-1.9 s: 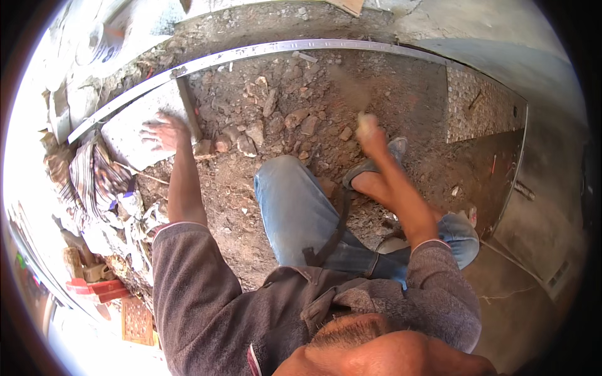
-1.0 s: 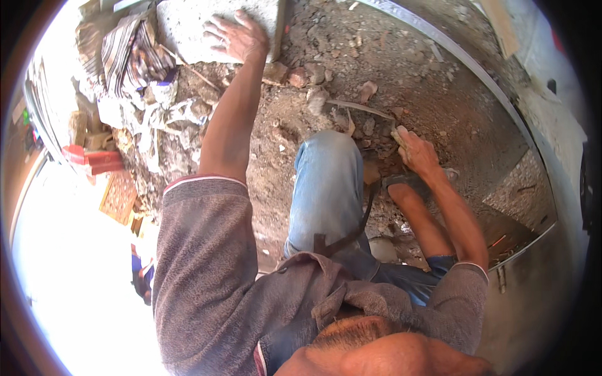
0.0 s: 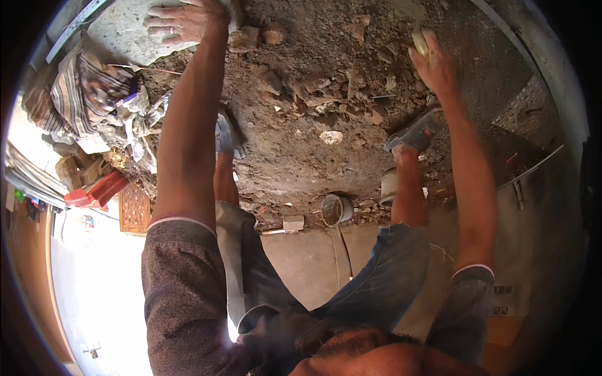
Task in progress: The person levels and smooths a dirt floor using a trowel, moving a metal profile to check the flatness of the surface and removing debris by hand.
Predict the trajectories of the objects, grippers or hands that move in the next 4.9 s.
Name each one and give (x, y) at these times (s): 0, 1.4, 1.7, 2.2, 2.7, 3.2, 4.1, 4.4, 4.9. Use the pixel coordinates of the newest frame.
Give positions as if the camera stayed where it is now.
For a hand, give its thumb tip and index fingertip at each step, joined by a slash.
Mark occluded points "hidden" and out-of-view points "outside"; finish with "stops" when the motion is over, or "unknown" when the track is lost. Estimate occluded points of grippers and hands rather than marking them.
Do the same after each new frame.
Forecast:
metal trowel with wooden handle: (412, 19) (271, 41) (298, 52) (307, 85) (440, 63) (359, 125) (283, 70) (325, 123) (470, 89)
left hand: outside/(149, 11) outside (212, 2)/outside (220, 9)/outside (221, 4)/outside outside outside (216, 5)/outside outside
right hand: (411, 50)/(418, 32) (306, 48)/(299, 30) (346, 76)/(333, 57) (343, 103)/(329, 85) (430, 85)/(440, 66) (386, 147)/(383, 130) (324, 96)/(314, 81) (352, 144)/(342, 128) (454, 96)/(465, 87)

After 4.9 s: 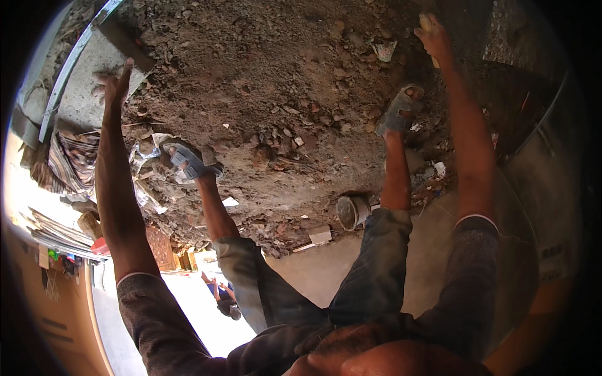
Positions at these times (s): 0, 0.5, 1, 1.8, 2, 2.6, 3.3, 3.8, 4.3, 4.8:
metal trowel with wooden handle: (426, 19) (368, 89) (333, 121) (367, 128) (408, 76) (401, 35) (430, 43) (428, 68) (429, 74) (419, 65)
right hand: (412, 36)/(421, 20) (387, 107)/(379, 85) (363, 132)/(357, 123) (365, 150)/(374, 139) (381, 90)/(389, 89) (382, 60)/(398, 50) (412, 49)/(419, 50) (398, 82)/(403, 82) (400, 81)/(407, 83) (392, 85)/(400, 82)

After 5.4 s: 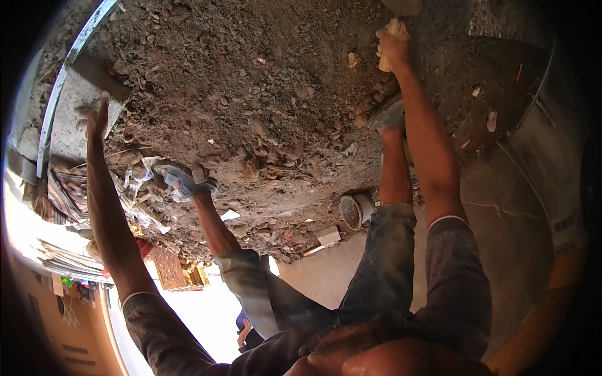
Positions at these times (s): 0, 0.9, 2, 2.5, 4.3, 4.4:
metal trowel with wooden handle: (399, 13) (323, 41) (314, 124) (296, 97) (323, 141) (323, 134)
left hand: (105, 91)/(75, 114) (109, 91)/(77, 114) (119, 103)/(93, 98) (155, 229)/(151, 222) (115, 76)/(116, 55) (112, 75)/(112, 54)
right hand: (376, 32)/(386, 27) (349, 76)/(347, 52) (354, 145)/(346, 131) (310, 147)/(323, 127) (309, 166)/(320, 160) (310, 158)/(318, 154)

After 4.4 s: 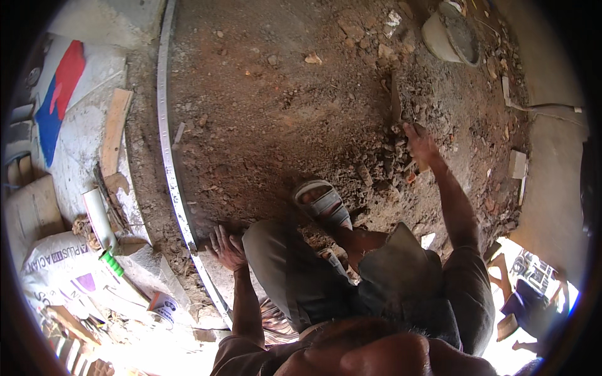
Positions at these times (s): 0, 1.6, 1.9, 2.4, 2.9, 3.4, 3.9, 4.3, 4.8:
metal trowel with wooden handle: (398, 111) (422, 72) (367, 74) (345, 68) (359, 21) (354, 19) (333, 48) (322, 65) (338, 49)
right hand: (414, 135)/(417, 125) (422, 92)/(424, 92) (360, 105)/(369, 95) (363, 93)/(368, 76) (362, 52)/(365, 38) (366, 48)/(369, 30) (366, 59)/(358, 40) (353, 85)/(346, 65) (368, 67)/(358, 49)

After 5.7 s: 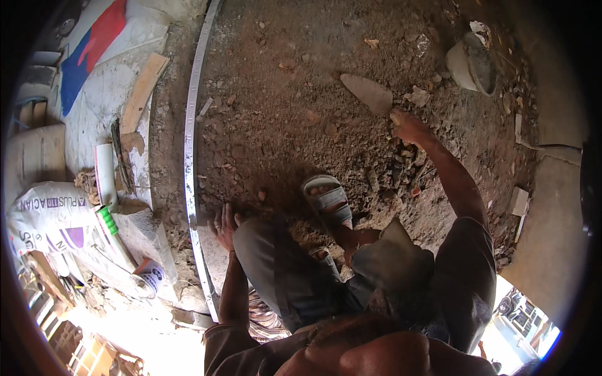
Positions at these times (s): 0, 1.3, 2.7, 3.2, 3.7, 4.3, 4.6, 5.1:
metal trowel with wooden handle: (375, 101) (346, 119) (344, 84) (341, 98) (356, 65) (331, 86) (308, 103) (357, 45)
right hand: (393, 122)/(395, 101) (377, 140)/(369, 124) (360, 110)/(362, 90) (361, 120)/(362, 105) (349, 114)/(353, 96) (353, 125)/(350, 109) (336, 120)/(336, 106) (346, 96)/(348, 85)

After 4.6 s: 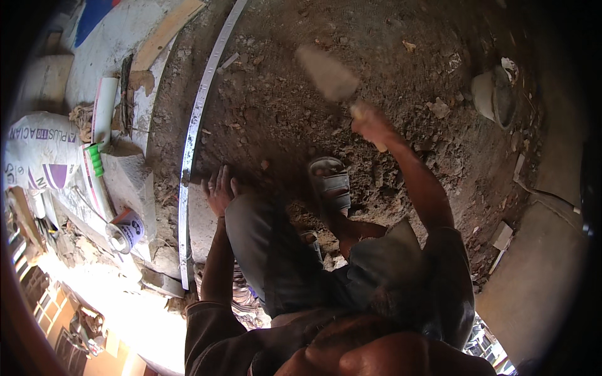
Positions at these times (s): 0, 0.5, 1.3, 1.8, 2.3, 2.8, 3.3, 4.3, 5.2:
metal trowel with wooden handle: (339, 85) (400, 45) (409, 75) (395, 81) (408, 75) (382, 91) (397, 81) (381, 77) (357, 114)
right hand: (361, 108)/(364, 96) (377, 88)/(381, 79) (399, 102)/(406, 91) (399, 110)/(403, 101) (391, 112)/(397, 104) (391, 119)/(392, 109) (392, 117)/(397, 106) (391, 107)/(393, 90) (386, 136)/(383, 116)

